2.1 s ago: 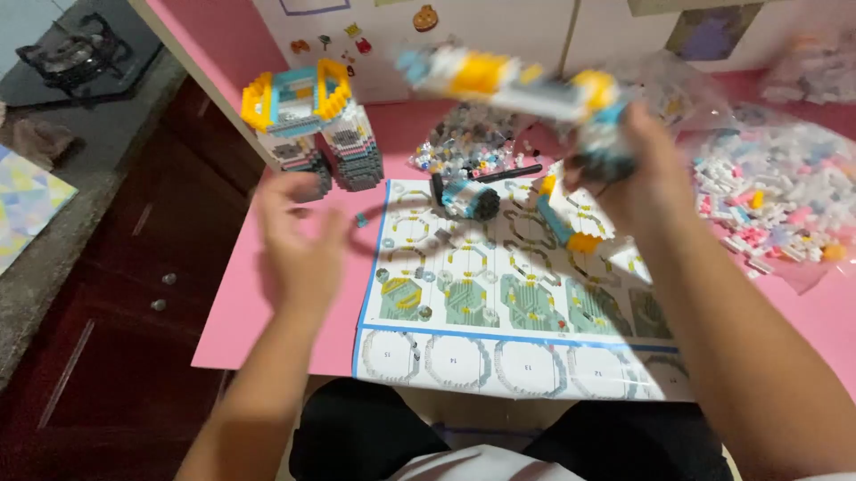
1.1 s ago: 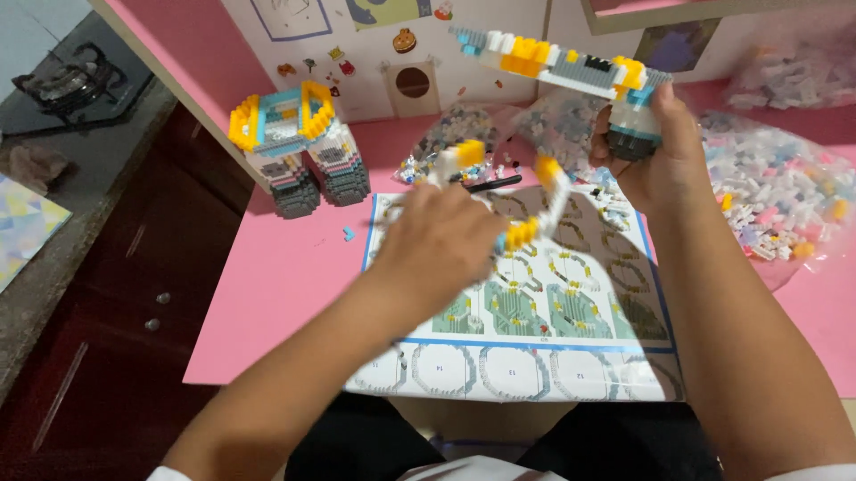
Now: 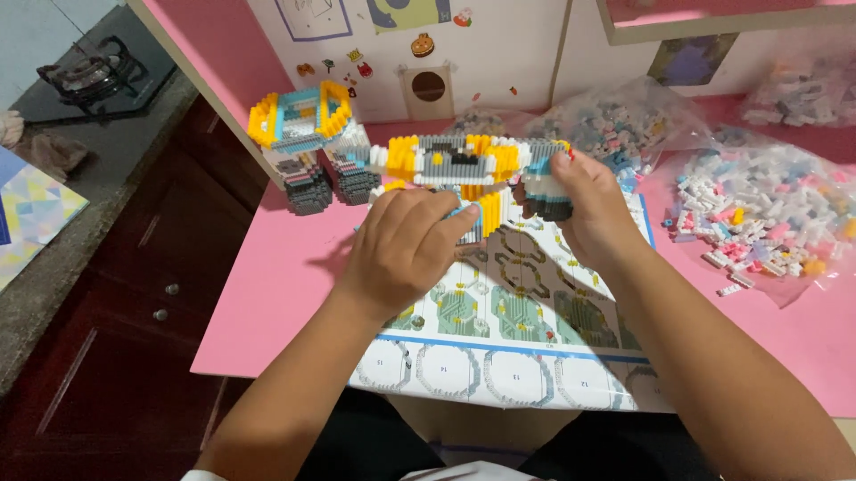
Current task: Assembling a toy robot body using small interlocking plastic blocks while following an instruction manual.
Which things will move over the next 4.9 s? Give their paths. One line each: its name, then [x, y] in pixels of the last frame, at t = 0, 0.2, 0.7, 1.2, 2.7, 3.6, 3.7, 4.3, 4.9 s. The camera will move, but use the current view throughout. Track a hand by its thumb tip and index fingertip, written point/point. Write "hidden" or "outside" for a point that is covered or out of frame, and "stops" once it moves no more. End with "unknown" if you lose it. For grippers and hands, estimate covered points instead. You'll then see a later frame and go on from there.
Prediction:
block robot shoulder ring with attached arm: [475, 160] [472, 157] [529, 124] [565, 251] [554, 291] [478, 194] [476, 173] [568, 120] [543, 146]
C-shaped white, yellow and blue block torso section: [455, 216] [452, 211] [527, 301] [520, 337] [529, 344] [456, 238] [461, 216] [566, 178] [565, 193]
left hand: [476, 220]/[469, 210] [459, 207]/[474, 208] [545, 327]/[566, 341] [465, 329]/[437, 283] [514, 350]/[516, 322] [429, 250]/[420, 240] [440, 237]/[426, 228] [550, 228]/[534, 212] [529, 241]/[506, 184]
right hand: [557, 158]/[530, 170] [560, 164]/[530, 175] [622, 123]/[608, 142] [664, 268]/[638, 238] [622, 306]/[607, 268] [578, 133]/[558, 120] [641, 140]/[634, 157] [579, 196]/[565, 150] [549, 218]/[579, 141]

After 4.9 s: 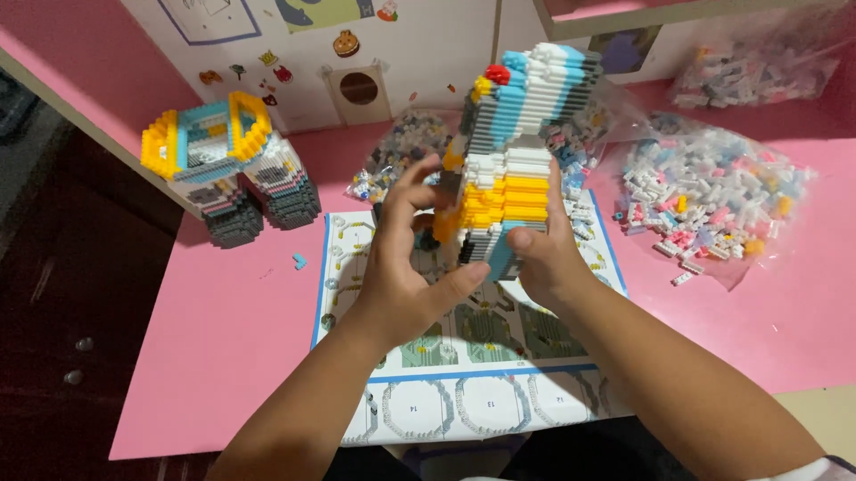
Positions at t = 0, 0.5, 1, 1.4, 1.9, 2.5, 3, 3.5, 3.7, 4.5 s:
block robot shoulder ring with attached arm: [488, 160] [453, 194] [441, 199] [444, 198] [449, 202] [455, 206] [438, 202] [455, 209] [457, 209] [489, 244]
C-shaped white, yellow and blue block torso section: [519, 214] [489, 230] [480, 235] [479, 237] [482, 244] [481, 250] [469, 244] [478, 269] [477, 274] [438, 279]
left hand: [486, 273]/[453, 206] [474, 273]/[439, 159] [433, 243]/[406, 162] [428, 240]/[413, 164] [425, 236]/[422, 170] [431, 247]/[426, 174] [464, 254]/[415, 168] [439, 262]/[443, 179] [437, 258]/[453, 179] [488, 313]/[455, 211]
right hand: [504, 240]/[524, 146] [485, 236]/[484, 158] [487, 235]/[487, 158] [485, 235]/[482, 165] [508, 226]/[454, 219] [499, 242]/[452, 249] [527, 235]/[464, 153] [532, 193]/[484, 190] [541, 205]/[510, 202] [514, 240]/[486, 205]

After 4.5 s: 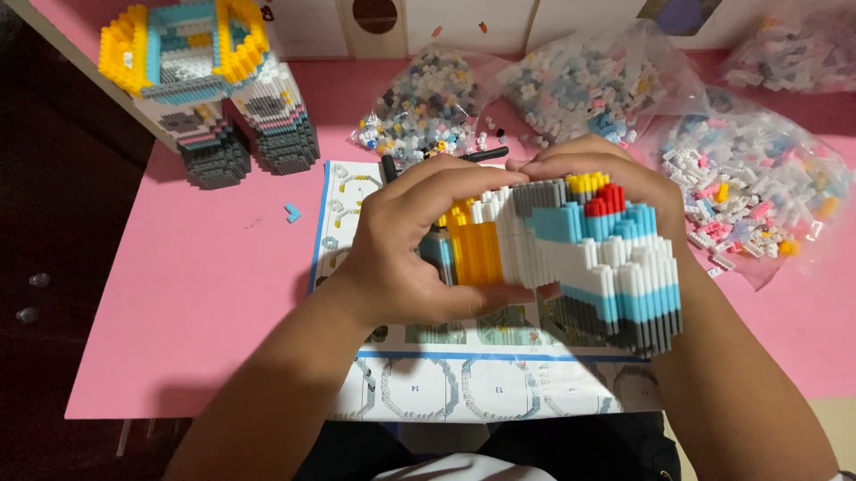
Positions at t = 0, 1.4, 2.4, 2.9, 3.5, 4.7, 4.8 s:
block robot shoulder ring with attached arm: [542, 220] [500, 218] [461, 219] [363, 166] [358, 193] [302, 134] [327, 141]
C-shaped white, yellow and blue block torso section: [479, 257] [558, 258] [524, 268] [434, 231] [381, 280] [367, 215] [384, 218]
left hand: [533, 301]/[515, 176] [464, 216]/[444, 162] [437, 185]/[440, 171] [435, 222]/[432, 181] [418, 239]/[412, 223] [392, 279]/[374, 251] [295, 237]/[342, 237]
right hand: [570, 218]/[536, 172] [536, 308]/[579, 199] [546, 324]/[578, 200] [554, 340]/[650, 95] [597, 317]/[620, 175] [517, 291]/[584, 168] [529, 280]/[585, 175]

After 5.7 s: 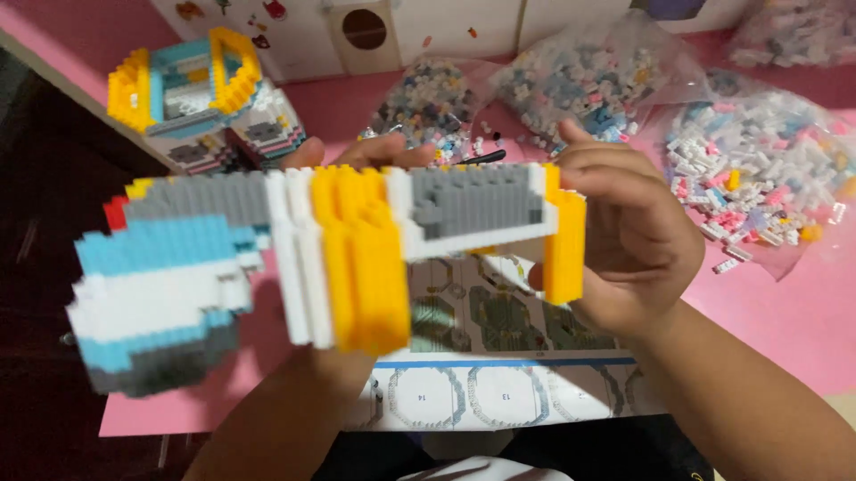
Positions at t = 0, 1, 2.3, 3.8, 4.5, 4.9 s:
block robot shoulder ring with attached arm: [341, 207] [438, 105] [454, 172] [459, 229] [490, 137] [467, 152]
C-shaped white, yellow and blue block torso section: [374, 294] [483, 192] [445, 218] [444, 283] [486, 193] [469, 204]
left hand: [379, 247]/[385, 239] [359, 200]/[464, 157] [454, 265]/[501, 188] [428, 335]/[507, 219] [482, 253]/[433, 138] [474, 244]/[450, 166]
right hand: [540, 274]/[571, 184] [480, 223]/[496, 142] [479, 288]/[532, 179] [509, 320]/[546, 222] [541, 205]/[553, 120] [524, 208]/[527, 132]

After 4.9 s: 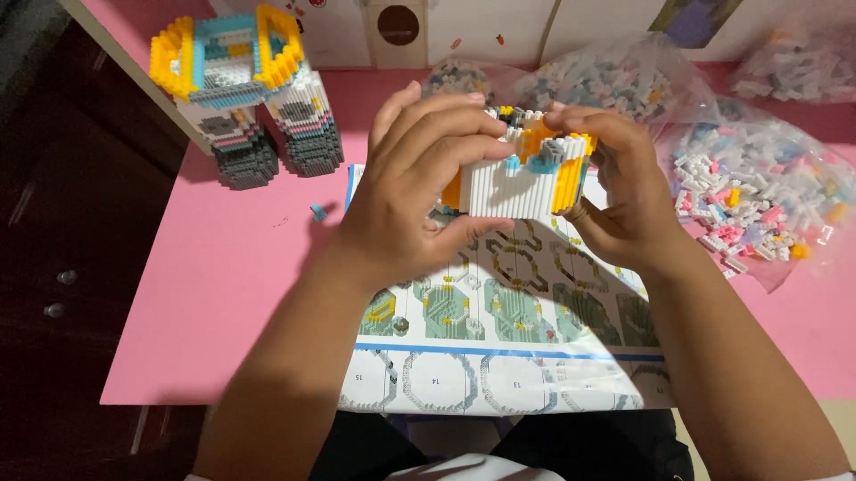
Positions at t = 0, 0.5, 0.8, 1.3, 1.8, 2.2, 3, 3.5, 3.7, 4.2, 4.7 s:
block robot shoulder ring with attached arm: [519, 140] [534, 146] [520, 187] [524, 190] [529, 189] [533, 154] [496, 196] [499, 196] [498, 196] [495, 175] [499, 145]
C-shaped white, yellow and blue block torso section: [515, 190] [524, 190] [516, 226] [520, 229] [525, 229] [524, 206] [494, 231] [494, 233] [492, 234] [482, 226] [471, 203]
left hand: [519, 227]/[505, 150] [508, 224]/[503, 144] [521, 261]/[522, 153] [525, 263]/[524, 171] [520, 262]/[523, 174] [507, 243]/[499, 140] [497, 258]/[492, 181] [493, 260]/[483, 192] [490, 262]/[483, 194] [493, 249]/[466, 187] [481, 228]/[450, 169]
right hand: [563, 199]/[575, 128] [552, 230]/[579, 136] [530, 260]/[543, 173] [532, 265]/[541, 176] [535, 260]/[551, 175] [536, 247]/[576, 130] [489, 263]/[514, 182] [509, 256]/[521, 190] [503, 249]/[514, 189] [504, 279]/[539, 132] [593, 146]/[607, 85]

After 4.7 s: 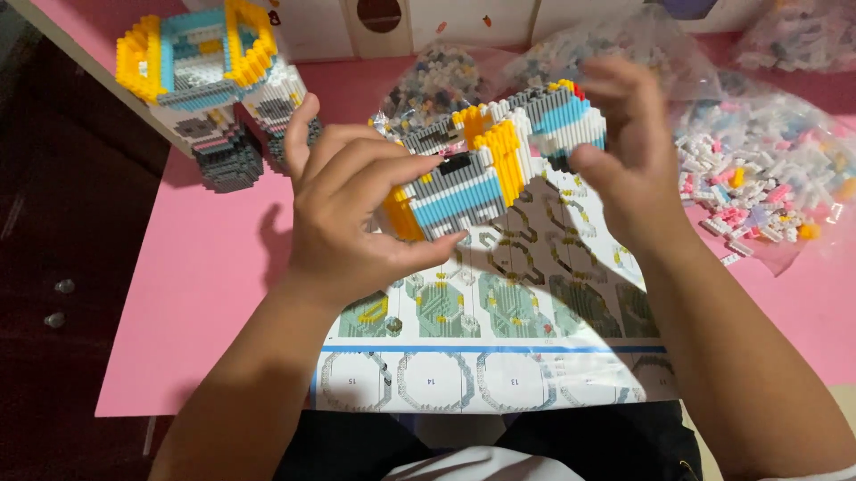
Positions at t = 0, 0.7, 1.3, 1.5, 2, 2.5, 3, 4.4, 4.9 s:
block robot shoulder ring with attached arm: [484, 140] [481, 141] [475, 168] [475, 176] [475, 178] [474, 181] [480, 161] [492, 304] [491, 300]
C-shaped white, yellow and blue block torso section: [457, 203] [445, 204] [449, 220] [451, 223] [454, 230] [463, 236] [451, 249] [482, 365] [480, 360]
left hand: [470, 227]/[433, 168] [462, 234]/[438, 148] [459, 240]/[445, 169] [459, 242]/[446, 171] [463, 252]/[453, 178] [473, 252]/[465, 182] [415, 192]/[422, 149] [482, 257]/[495, 225] [476, 255]/[494, 222]
right hand: [585, 136]/[599, 69] [574, 144]/[563, 115] [516, 214]/[516, 127] [520, 216]/[519, 144] [527, 201]/[524, 154] [522, 203]/[518, 151] [581, 182]/[537, 127] [500, 253]/[478, 257] [492, 248]/[463, 250]

